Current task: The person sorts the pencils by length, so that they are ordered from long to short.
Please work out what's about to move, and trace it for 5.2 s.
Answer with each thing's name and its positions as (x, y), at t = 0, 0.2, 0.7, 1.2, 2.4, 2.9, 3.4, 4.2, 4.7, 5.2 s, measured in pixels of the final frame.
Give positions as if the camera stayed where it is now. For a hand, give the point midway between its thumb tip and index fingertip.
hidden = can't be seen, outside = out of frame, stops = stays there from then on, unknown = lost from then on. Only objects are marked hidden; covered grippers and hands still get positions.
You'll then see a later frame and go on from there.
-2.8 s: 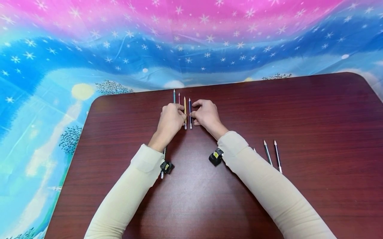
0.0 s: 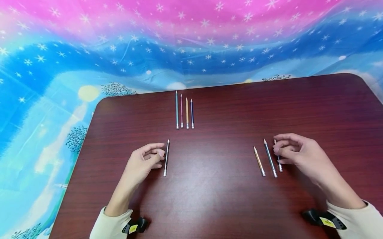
black pencil with white stripe: (167, 158) (167, 158) (167, 158) (168, 158) (168, 157) (168, 157) (167, 156) (176, 150) (186, 133) (195, 118)
short teal pencil: (271, 158) (271, 158) (271, 158) (267, 158) (266, 158) (267, 158) (267, 158) (263, 158) (249, 149) (235, 132)
left hand: (165, 151) (165, 152) (167, 153) (170, 153) (170, 154) (169, 156) (168, 155) (177, 148) (187, 130) (196, 115)
right hand: (278, 144) (275, 146) (271, 148) (266, 151) (268, 150) (267, 151) (267, 152) (260, 150) (247, 142) (234, 126)

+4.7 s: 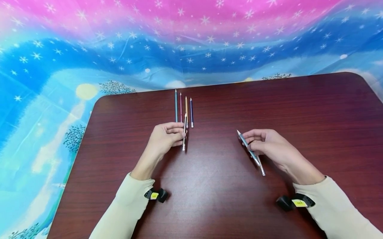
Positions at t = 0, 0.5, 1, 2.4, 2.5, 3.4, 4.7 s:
black pencil with white stripe: (185, 132) (194, 118) (198, 112) stops
short teal pencil: (249, 148) (235, 132) (229, 128) (229, 129) (228, 129) (222, 126) (206, 113)
left hand: (186, 129) (196, 114) (200, 110) stops
right hand: (247, 142) (234, 126) (228, 123) (227, 123) (228, 123) (222, 121) (207, 108)

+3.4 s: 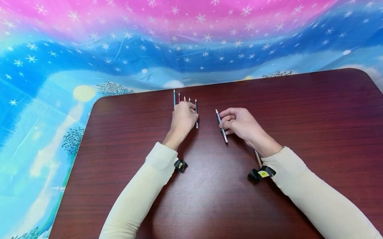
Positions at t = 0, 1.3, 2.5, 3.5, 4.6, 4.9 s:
short teal pencil: (221, 126) (205, 113) stops
right hand: (222, 121) (206, 108) stops

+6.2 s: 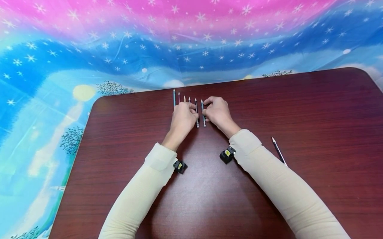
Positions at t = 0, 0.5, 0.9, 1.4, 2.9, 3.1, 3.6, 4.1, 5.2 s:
left hand: (198, 111) (198, 111) (198, 110) (197, 110) (198, 106) (197, 109) (203, 122) (214, 138) (254, 158)
right hand: (205, 107) (205, 107) (205, 107) (206, 107) (206, 106) (213, 106) (238, 116) (258, 128) (279, 139)

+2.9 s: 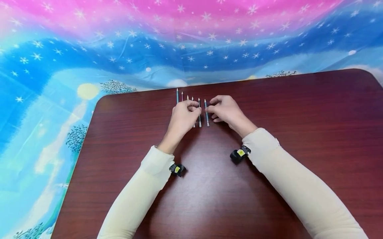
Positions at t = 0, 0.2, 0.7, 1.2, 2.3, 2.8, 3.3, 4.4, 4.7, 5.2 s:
left hand: (201, 106) (201, 108) (206, 121) (217, 137) (258, 158) (262, 160) (266, 156) (264, 158) stops
right hand: (210, 106) (216, 106) (241, 116) (262, 128) (282, 140) (283, 147) (281, 148) (281, 151) stops

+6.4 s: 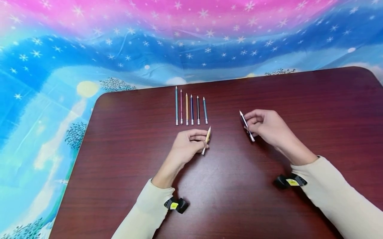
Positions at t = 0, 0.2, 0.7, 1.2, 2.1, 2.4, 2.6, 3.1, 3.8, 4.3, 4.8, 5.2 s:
short dark pencil: (247, 126) (236, 120) (219, 112) (215, 110) (211, 110) stops
short yellow pencil: (206, 141) (200, 141) stops
left hand: (210, 140) (203, 140) (197, 139) (198, 139) stops
right hand: (247, 123) (236, 117) (220, 108) (216, 107) stops

